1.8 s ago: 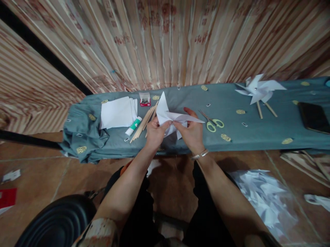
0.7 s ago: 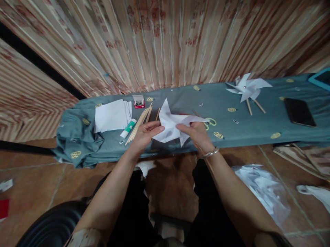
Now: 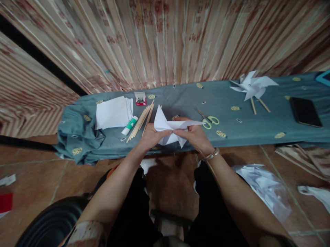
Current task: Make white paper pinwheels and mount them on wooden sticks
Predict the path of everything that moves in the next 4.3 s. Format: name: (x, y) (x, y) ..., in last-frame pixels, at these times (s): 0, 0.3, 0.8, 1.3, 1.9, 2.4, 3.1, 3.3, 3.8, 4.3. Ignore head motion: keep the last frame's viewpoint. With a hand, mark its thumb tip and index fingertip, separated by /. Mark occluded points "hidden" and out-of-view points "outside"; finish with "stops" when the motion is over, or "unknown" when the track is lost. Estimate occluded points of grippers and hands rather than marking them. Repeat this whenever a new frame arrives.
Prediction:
white paper pinwheel: (172, 128) (171, 128) (171, 129) (171, 129) (172, 128) (172, 128) (172, 129) (172, 129) (166, 127) (120, 111)
left hand: (173, 133)/(170, 129) (172, 132)/(169, 130) (173, 133)/(170, 129) (173, 133)/(170, 129) (173, 132)/(171, 127) (174, 131)/(170, 127) (174, 131)/(170, 129) (173, 132)/(170, 129) (167, 130)/(165, 128) (121, 114)/(119, 113)
right hand: (174, 131)/(174, 121) (172, 132)/(174, 121) (172, 131)/(174, 120) (172, 130)/(172, 126) (173, 131)/(175, 122) (174, 131)/(175, 122) (174, 131)/(175, 124) (174, 131)/(174, 125) (167, 129)/(170, 123) (170, 120)/(172, 120)

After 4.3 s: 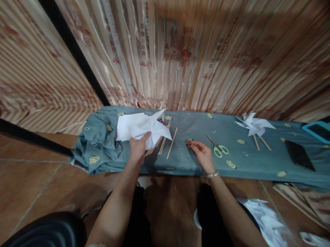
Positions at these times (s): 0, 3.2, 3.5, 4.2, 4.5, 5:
white paper pinwheel: (151, 128) (136, 125) (137, 125) stops
left hand: (152, 131)/(148, 129) (135, 127)/(133, 125) (137, 127)/(135, 125) stops
right hand: (190, 143)/(189, 142) (158, 119)/(160, 120) unknown

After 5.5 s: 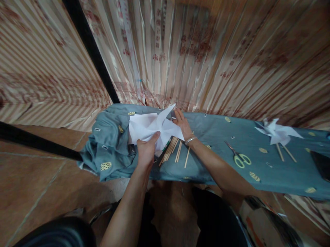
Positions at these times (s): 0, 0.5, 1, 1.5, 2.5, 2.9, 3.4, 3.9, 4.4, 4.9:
white paper pinwheel: (159, 128) (158, 128) (158, 128) (158, 128) (158, 128) (157, 128) (157, 128) (160, 128) (182, 136) (192, 137)
small metal thumbtack: hidden hidden hidden hidden hidden hidden hidden (187, 124) (203, 135) (217, 145)
left hand: (161, 132)/(157, 130) (159, 132)/(155, 129) (158, 132)/(154, 127) (159, 132)/(154, 128) (158, 131)/(154, 129) (157, 132)/(153, 129) (158, 132)/(153, 128) (160, 132)/(155, 128) (184, 138)/(178, 135) (194, 139)/(187, 135)
right hand: (173, 123)/(172, 123) (173, 121)/(172, 122) (177, 117)/(176, 120) (177, 117)/(177, 121) (174, 123)/(174, 124) (175, 122)/(174, 124) (176, 122)/(173, 122) (188, 124)/(186, 126) (213, 150)/(209, 151) (220, 148)/(215, 146)

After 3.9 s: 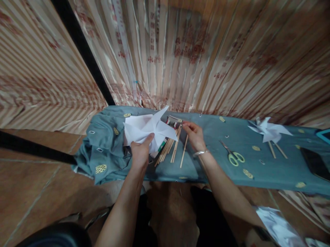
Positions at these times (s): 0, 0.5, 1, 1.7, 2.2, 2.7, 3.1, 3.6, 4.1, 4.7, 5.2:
white paper pinwheel: (154, 130) (176, 136) (187, 137) (190, 139) (193, 140) (202, 147) (206, 149) (205, 150) (206, 150) (205, 152) (203, 151)
small metal thumbtack: (182, 124) (198, 135) (212, 145) (205, 150) (220, 147) (214, 153) (209, 153) (208, 152) (209, 153) (209, 154) (206, 155)
left hand: (155, 133)/(149, 129) (178, 139)/(172, 136) (188, 139)/(182, 136) (192, 141)/(186, 139) (195, 142)/(189, 140) (205, 149)/(200, 146) (207, 151)/(205, 148) (208, 153)/(206, 151) (209, 154)/(206, 153) (212, 156)/(205, 153) (208, 156)/(202, 152)
right hand: (183, 125)/(181, 127) (207, 150)/(204, 150) (214, 147)/(210, 145) (207, 152)/(204, 152) (219, 148)/(218, 148) (216, 155)/(213, 155) (210, 154)/(209, 153) (210, 155)/(208, 154) (210, 155)/(209, 154) (210, 156)/(208, 155) (207, 157)/(209, 150)

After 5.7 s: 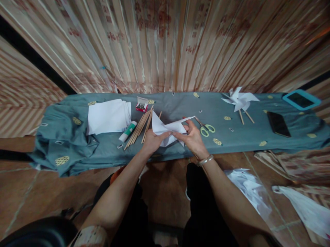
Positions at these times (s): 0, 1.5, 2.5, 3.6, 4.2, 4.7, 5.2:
left hand: (172, 132)/(168, 130) (168, 132)/(166, 131) (167, 131)/(166, 131) (166, 131)/(166, 132) (167, 132)/(166, 131) (167, 134)/(166, 135) (157, 122)/(162, 127)
right hand: (172, 132)/(180, 119) (171, 132)/(175, 119) (170, 131)/(174, 120) (168, 132)/(169, 127) (168, 132)/(171, 123) (170, 133)/(173, 124) unknown

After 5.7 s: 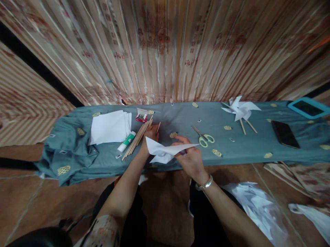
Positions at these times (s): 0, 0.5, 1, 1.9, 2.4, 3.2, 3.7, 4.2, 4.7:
white paper pinwheel: (168, 150) (175, 149) (172, 158) (172, 160) (175, 161) (167, 184) (162, 186) (163, 185) (164, 190)
wooden stick: (158, 128) (173, 131) (168, 135) (166, 138) (166, 142) (155, 159) (161, 161) stops
left hand: (160, 134)/(161, 128) (175, 137)/(171, 133) (172, 136)/(172, 137) (170, 138)/(170, 137) (170, 144)/(171, 142) (163, 164)/(164, 158) (164, 164)/(162, 174) (165, 162)/(160, 174) (164, 162)/(166, 162)
right hand: (173, 150)/(171, 140) (180, 148)/(181, 137) (177, 157)/(177, 144) (177, 158)/(176, 146) (179, 160)/(179, 146) (174, 180)/(168, 164) (168, 181)/(161, 174) (169, 182)/(162, 175) (166, 187)/(165, 163)

